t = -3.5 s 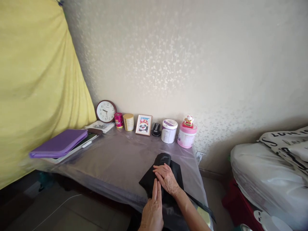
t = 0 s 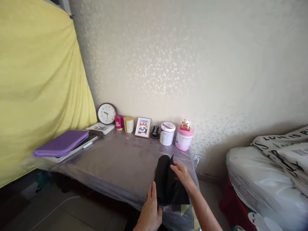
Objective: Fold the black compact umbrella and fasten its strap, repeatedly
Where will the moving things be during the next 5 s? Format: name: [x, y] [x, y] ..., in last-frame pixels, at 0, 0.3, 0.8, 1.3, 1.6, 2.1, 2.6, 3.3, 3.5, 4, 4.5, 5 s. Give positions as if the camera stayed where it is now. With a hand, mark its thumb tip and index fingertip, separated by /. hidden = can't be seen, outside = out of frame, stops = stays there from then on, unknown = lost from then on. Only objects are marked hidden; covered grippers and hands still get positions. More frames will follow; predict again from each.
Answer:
left hand: [157, 211]/[153, 183] [158, 212]/[154, 183] [158, 208]/[155, 185] [155, 210]/[160, 183] [153, 211]/[158, 183] [154, 210]/[157, 182] [154, 206]/[156, 182] [155, 205]/[156, 182] [155, 206]/[156, 183] [155, 206]/[156, 188] [155, 208]/[156, 188] [156, 206]/[154, 186]
right hand: [171, 166]/[170, 165] [158, 164]/[159, 162] [156, 168]/[154, 170] [155, 172]/[152, 173] [157, 174]/[153, 175] [161, 158]/[158, 158] [187, 167]/[184, 169] [173, 169]/[172, 171] [165, 166]/[165, 165] [159, 167]/[159, 163] [157, 167]/[158, 164] [155, 170]/[153, 170]

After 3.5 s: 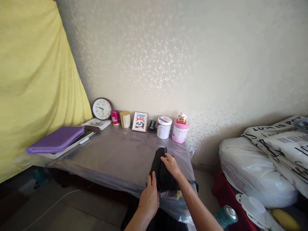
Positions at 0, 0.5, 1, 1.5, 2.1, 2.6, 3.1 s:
right hand: [162, 157]/[162, 156] [156, 158]/[157, 155] [155, 159]/[155, 156] [153, 161]/[151, 162] [152, 164]/[149, 164] [155, 165]/[150, 164] [155, 151]/[152, 155]

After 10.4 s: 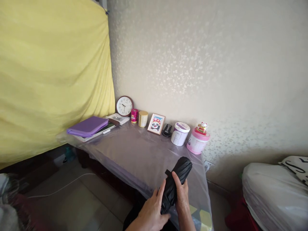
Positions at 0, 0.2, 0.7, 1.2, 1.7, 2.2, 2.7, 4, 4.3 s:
black compact umbrella: [175, 182] [176, 180] [173, 178] [173, 178] [173, 178] [171, 180] [171, 180] [166, 178] [174, 171]
left hand: [164, 215]/[163, 180] [170, 203]/[164, 176] [164, 200]/[167, 176] [163, 199]/[170, 180] [163, 201]/[170, 183] [158, 206]/[163, 181] [152, 206]/[164, 182] [145, 190]/[151, 170] [163, 192]/[161, 188]
right hand: [174, 173]/[176, 172] [177, 173]/[178, 172] [174, 176]/[175, 170] [179, 187]/[178, 184] [172, 176]/[169, 176] [180, 172]/[177, 170] [176, 180]/[172, 179] [198, 197]/[193, 193] [202, 200]/[196, 195]

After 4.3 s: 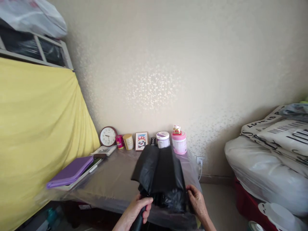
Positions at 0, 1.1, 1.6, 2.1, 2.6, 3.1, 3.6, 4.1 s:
black compact umbrella: [159, 176] [172, 178] [164, 178] [167, 185] [168, 189] [168, 192] stops
left hand: [152, 199]/[152, 197] [154, 209]/[150, 215] [159, 203]/[157, 204] [159, 207]/[155, 194] [157, 213]/[156, 193] [155, 219]/[154, 192] [156, 230]/[159, 198] [159, 224]/[158, 194]

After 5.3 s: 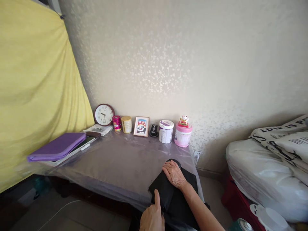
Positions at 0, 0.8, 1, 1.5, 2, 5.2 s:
left hand: [158, 217]/[156, 191] [160, 212]/[155, 190] [161, 211]/[155, 189] [161, 210]/[156, 189] [160, 212]/[156, 190] [156, 211]/[160, 184]
right hand: [165, 168]/[162, 170] [177, 158]/[175, 157] [194, 167]/[192, 167] [193, 184]/[192, 184] [172, 166]/[172, 163] [194, 189]/[193, 192]

